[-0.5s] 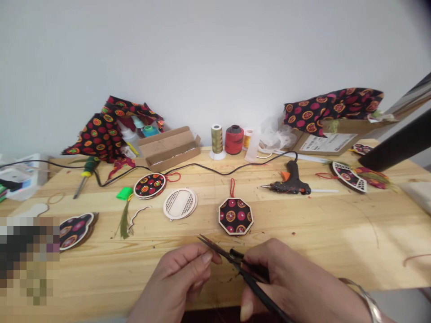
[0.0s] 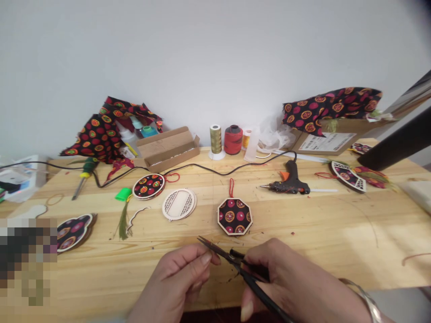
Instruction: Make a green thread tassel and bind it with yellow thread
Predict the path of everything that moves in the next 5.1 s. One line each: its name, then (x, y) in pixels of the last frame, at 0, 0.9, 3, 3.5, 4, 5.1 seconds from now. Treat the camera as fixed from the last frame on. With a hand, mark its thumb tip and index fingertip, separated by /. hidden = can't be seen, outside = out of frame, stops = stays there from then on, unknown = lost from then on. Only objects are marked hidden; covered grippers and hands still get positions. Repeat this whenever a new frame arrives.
black-handled scissors: (242, 271) (245, 268) hidden (344, 233) stops
green thread strands: (212, 254) (197, 242) (195, 191) (187, 199) (176, 209) (232, 220)
left hand: (216, 252)/(217, 269) (202, 239)/(216, 251) unknown
right hand: (250, 293)/(256, 310) (253, 292)/(256, 304) (203, 127)/(206, 132) unknown

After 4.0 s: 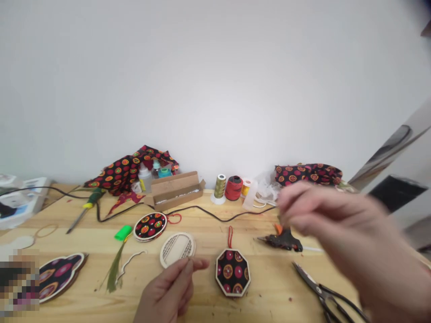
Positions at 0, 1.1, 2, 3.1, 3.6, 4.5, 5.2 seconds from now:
green thread strands: (199, 257) (237, 274) (238, 282) (243, 286) (243, 292) (243, 283) (240, 275)
left hand: (199, 261)/(205, 260) (234, 273)/(238, 293) (242, 282)/(244, 317) (248, 288)/(250, 313) (252, 293)/(253, 317) (248, 290)/(250, 297) (240, 283)/(240, 283)
right hand: (265, 235)/(275, 250) (245, 273)/(249, 281) (238, 274)/(243, 293) (243, 275)/(244, 287) (242, 288)/(244, 290) (244, 274)/(250, 286) (246, 265)/(239, 268)

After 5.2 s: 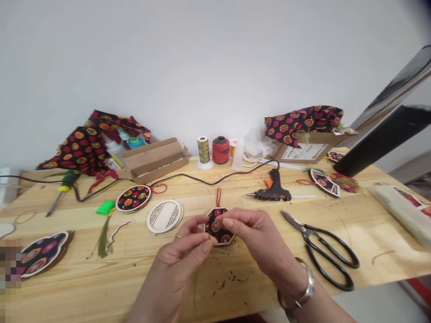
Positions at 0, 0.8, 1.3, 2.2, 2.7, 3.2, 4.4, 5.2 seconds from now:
green thread strands: (215, 231) (197, 242) (190, 230) (183, 227) (195, 231) (191, 254) (209, 251) (197, 243)
left hand: (214, 239)/(215, 238) (193, 230)/(195, 222) (167, 227)/(163, 228) (147, 240)/(141, 236) (121, 258)/(120, 246) unknown
right hand: (222, 222)/(215, 225) (200, 248)/(198, 260) (216, 231)/(215, 238) (225, 209)/(223, 217) (219, 215)/(219, 227) (206, 246)/(199, 261) (219, 235)/(218, 244) (322, 252)/(321, 241)

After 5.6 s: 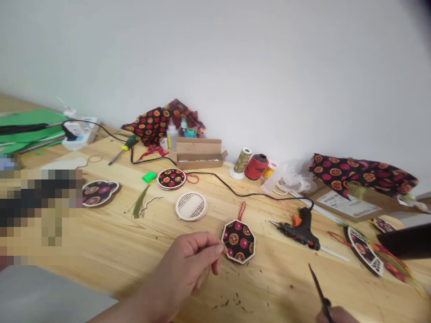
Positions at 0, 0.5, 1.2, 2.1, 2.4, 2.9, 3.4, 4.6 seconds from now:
black-handled scissors: hidden hidden (251, 290) (331, 313) (329, 306) (337, 309) stops
green thread strands: (224, 249) (225, 259) (224, 259) (220, 250) (219, 254) (217, 262) (224, 253) (223, 259)
left hand: (224, 243)/(223, 262) (225, 248)/(223, 266) (230, 255)/(222, 279) (217, 238)/(215, 244) (218, 239)/(215, 249) (222, 247)/(219, 262) (224, 247)/(224, 265) (226, 243)/(221, 251)

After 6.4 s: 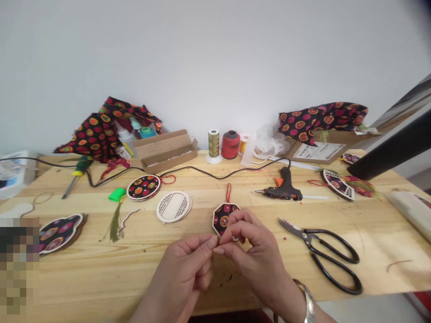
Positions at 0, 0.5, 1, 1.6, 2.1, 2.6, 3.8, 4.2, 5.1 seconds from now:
green thread strands: (216, 247) (221, 247) (219, 246) (219, 246) (223, 245) (225, 241) (234, 249) (258, 230) (226, 265)
left hand: (221, 237)/(222, 255) (224, 243)/(225, 258) (222, 243)/(226, 256) (221, 241)/(224, 249) (225, 245)/(233, 250) (226, 246)/(226, 261) (227, 253)/(230, 270) (210, 233)/(220, 239) (233, 272)/(224, 287)
right hand: (217, 245)/(222, 247) (218, 250)/(216, 245) (221, 245)/(218, 246) (228, 238)/(223, 245) (228, 238)/(228, 245) (232, 231)/(227, 236) (240, 235)/(243, 240) (289, 220)/(295, 229) (243, 277)/(234, 303)

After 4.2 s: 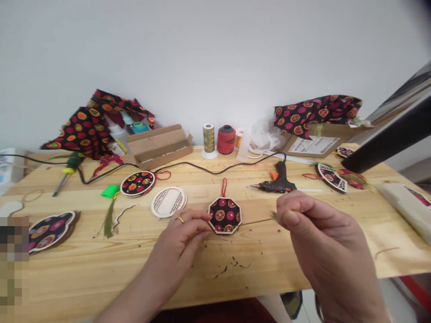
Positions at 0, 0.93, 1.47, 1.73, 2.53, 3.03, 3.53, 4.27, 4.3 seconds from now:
green thread strands: (251, 223) (218, 256) (216, 254) (212, 254) (207, 262) (204, 268) (199, 262) (196, 265) (196, 265)
left hand: (204, 227)/(214, 233) (225, 263)/(215, 278) (212, 240)/(214, 252) (212, 238)/(214, 244) (210, 237)/(211, 239) (212, 238)/(212, 236) (210, 231)/(213, 234) (205, 232)/(210, 231) (205, 231)/(210, 231)
right hand: (280, 211)/(286, 220) (234, 267)/(225, 293) (216, 307)/(221, 314) outside outside outside (294, 246)/(282, 235) (320, 245)/(310, 226) (321, 245)/(310, 227)

